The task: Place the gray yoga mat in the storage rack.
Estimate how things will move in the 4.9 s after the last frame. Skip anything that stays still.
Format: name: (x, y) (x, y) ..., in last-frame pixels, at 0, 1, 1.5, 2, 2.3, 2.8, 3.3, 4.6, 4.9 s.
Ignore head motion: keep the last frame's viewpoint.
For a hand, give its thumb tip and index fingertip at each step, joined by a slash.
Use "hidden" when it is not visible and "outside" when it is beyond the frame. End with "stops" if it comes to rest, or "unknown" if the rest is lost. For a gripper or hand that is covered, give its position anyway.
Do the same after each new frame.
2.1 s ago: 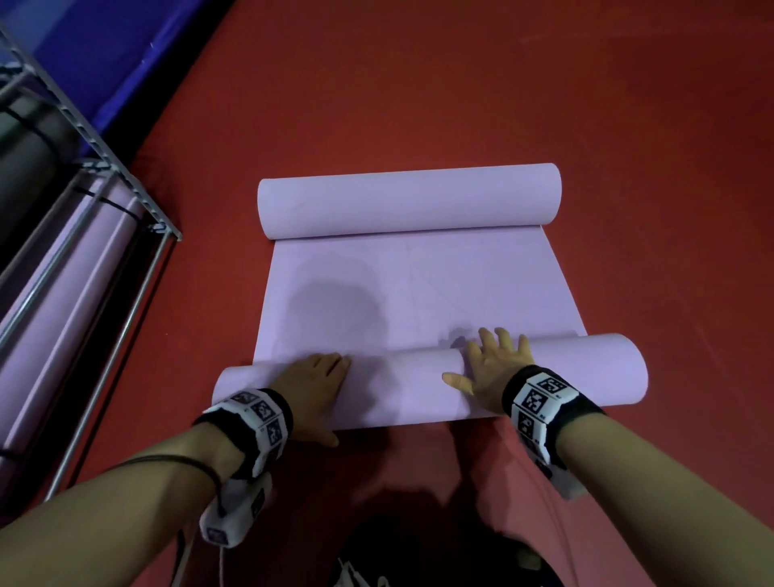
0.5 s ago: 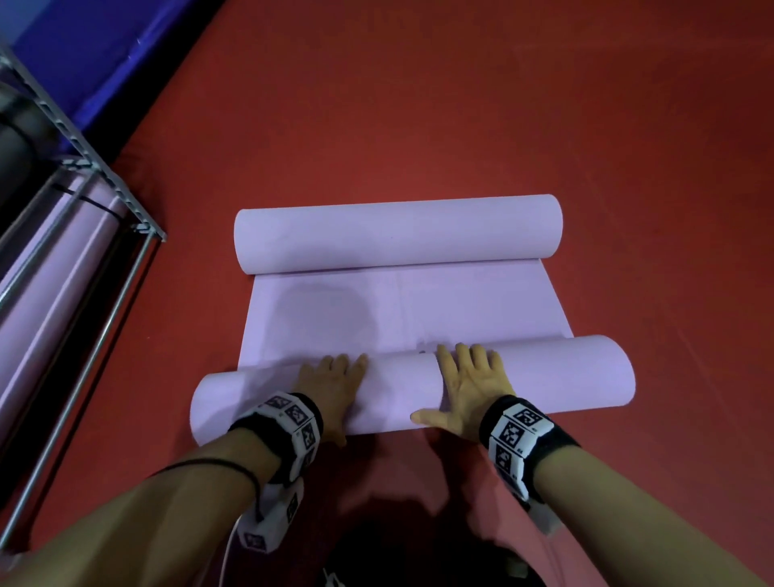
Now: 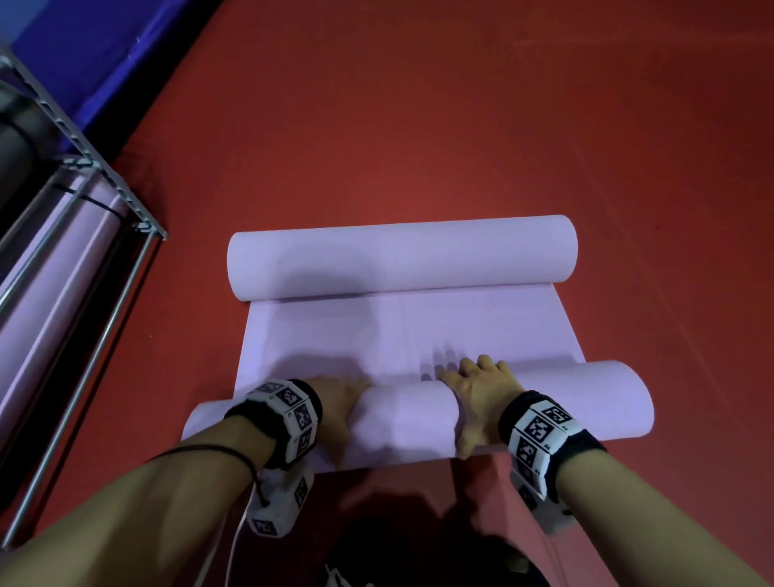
light purple yoga mat: (409, 351) (409, 347) (414, 372) (423, 390) (422, 381) (416, 360) (412, 348) (423, 366) (422, 344)
left hand: (336, 461)/(371, 393) (350, 435)/(342, 354) (322, 452)/(348, 379) (326, 450)/(347, 390) (336, 409)/(352, 368) (362, 431)/(373, 342) (364, 400)/(354, 315) (331, 428)/(352, 354) (332, 346)/(327, 329)
right hand: (462, 452)/(440, 373) (440, 417)/(452, 339) (463, 453)/(453, 373) (413, 484)/(455, 401) (415, 413)/(438, 360) (415, 359)/(442, 344) (434, 404)/(441, 335) (445, 335)/(460, 290) (453, 406)/(453, 325)

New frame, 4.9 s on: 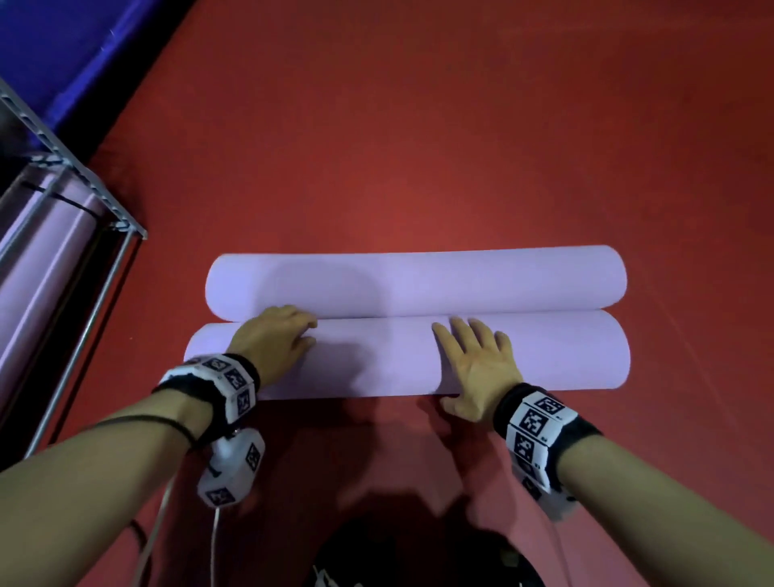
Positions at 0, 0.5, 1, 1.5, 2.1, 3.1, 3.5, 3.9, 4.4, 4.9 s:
light purple yoga mat: (409, 339) (409, 338) (415, 391) (414, 343) (407, 340) (420, 378) (411, 357) (408, 343) (409, 337) (414, 345)
left hand: (316, 343)/(311, 326) (314, 404)/(320, 315) (304, 463)/(325, 372) (302, 348)/(306, 299) (307, 400)/(319, 314) (295, 396)/(305, 348) (320, 385)/(295, 339) (310, 387)/(307, 312) (310, 375)/(301, 300) (203, 308)/(152, 307)
right hand: (441, 401)/(440, 319) (451, 397)/(446, 318) (465, 444)/(453, 361) (455, 407)/(456, 325) (449, 381)/(447, 307) (433, 417)/(446, 332) (447, 411)/(450, 326) (424, 355)/(441, 300) (359, 373)/(361, 285) (370, 388)/(364, 296)

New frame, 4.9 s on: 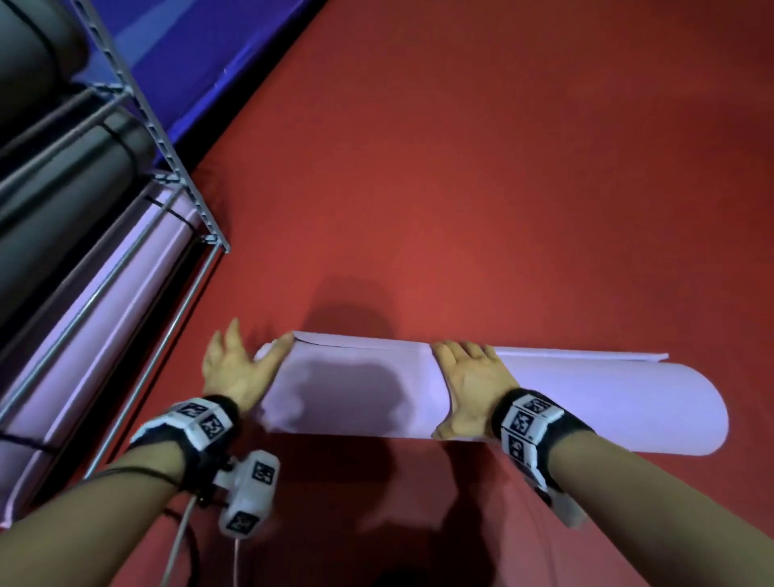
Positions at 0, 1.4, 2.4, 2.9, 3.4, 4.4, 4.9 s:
light purple yoga mat: (484, 397) outside outside (439, 311) (462, 375) hidden hidden
black elastic band: (192, 545) (192, 545) (192, 545) (162, 520) (128, 492) hidden hidden

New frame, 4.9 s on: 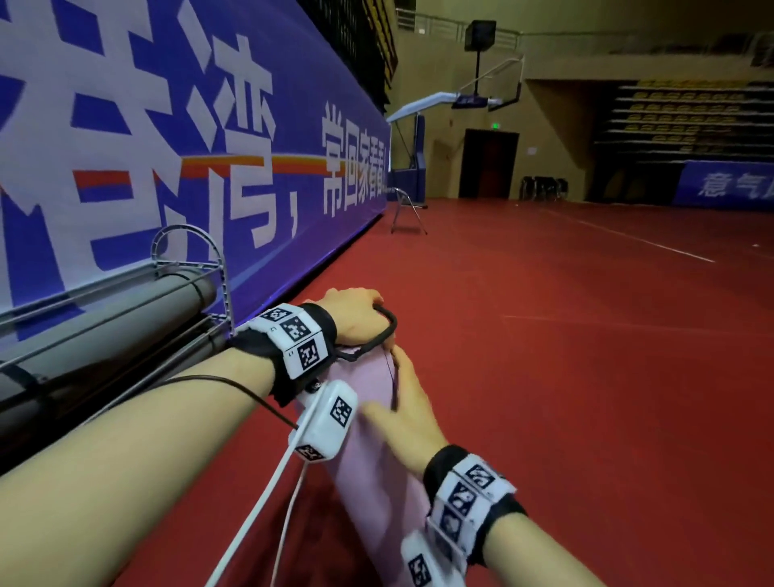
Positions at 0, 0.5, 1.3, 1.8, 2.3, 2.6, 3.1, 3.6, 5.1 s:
light purple yoga mat: (375, 466) (364, 462) (396, 452) (386, 448) (394, 443) (394, 444) (393, 437) (403, 433) (418, 434)
black elastic band: (373, 336) (351, 346) (389, 368) (378, 365) (388, 359) (381, 369) (383, 355) (387, 350) (409, 394)
left hand: (395, 345)/(387, 313) (386, 327)/(387, 316) (431, 365)/(453, 285) (419, 337)/(402, 293) (422, 318)/(401, 301) (419, 299)/(406, 305) (359, 304)/(359, 298) (350, 344)/(340, 336) (369, 346)/(377, 354)
right hand: (359, 393)/(376, 342) (379, 342)/(382, 330) (430, 316)/(434, 324) (427, 377)/(417, 367) (416, 297)/(420, 292) (358, 374)/(404, 307) (378, 374)/(423, 311) (402, 376)/(441, 312) (468, 384)/(452, 341)

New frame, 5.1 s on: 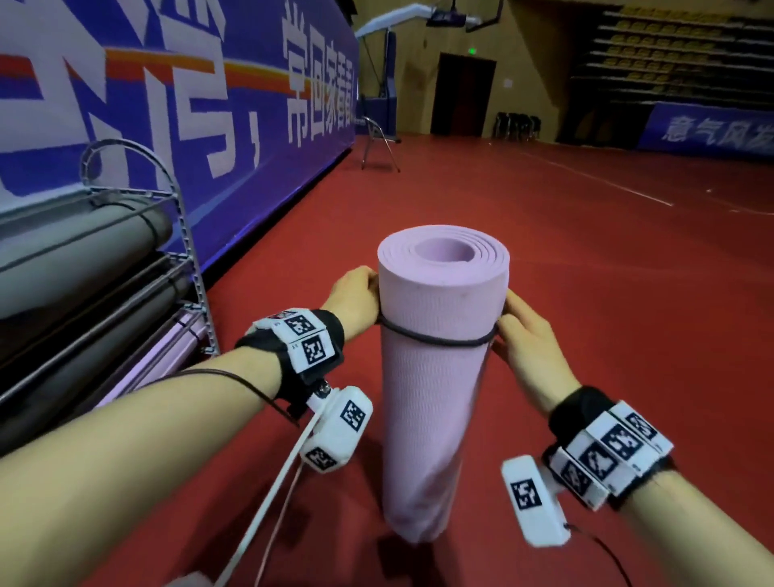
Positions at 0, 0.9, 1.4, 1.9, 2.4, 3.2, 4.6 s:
light purple yoga mat: (435, 381) (430, 358) (411, 377) (411, 417) (385, 409) (349, 407) (364, 342)
black elastic band: (438, 339) (439, 318) (404, 262) (404, 332) (359, 332) (327, 332) (352, 433)
left hand: (372, 285)/(380, 294) (410, 473)/(390, 402) (404, 446)/(392, 415) (404, 415)/(395, 423) (390, 417)/(411, 428) outside/(188, 573) (328, 184)/(341, 209)
right hand: (494, 325)/(474, 277) (414, 441)/(436, 380) (473, 462)/(468, 459) (438, 418)/(434, 421) (415, 472)/(400, 413) (379, 455)/(365, 422) (395, 280)/(406, 253)

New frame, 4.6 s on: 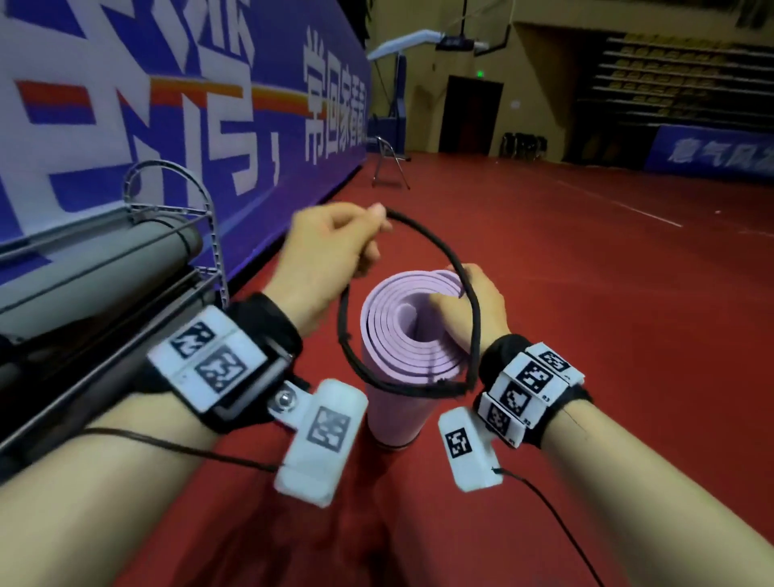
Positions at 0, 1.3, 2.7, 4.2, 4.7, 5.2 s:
light purple yoga mat: (409, 357) (409, 343) (433, 339) (401, 347) (330, 419) (166, 259)
black elastic band: (392, 444) hidden (392, 430) (385, 428) (281, 317) (92, 115)
black elastic band: (408, 309) (422, 326) (416, 359) (397, 375) (304, 372) (147, 207)
left hand: (385, 214)/(396, 236) (420, 258)/(417, 277) (404, 336)/(413, 355) (333, 288)/(376, 306) unknown
right hand: (432, 299)/(442, 274) (401, 301)/(436, 306) (478, 290)/(498, 296) (442, 335)/(434, 357) (346, 441)/(322, 456) (175, 176)/(159, 206)

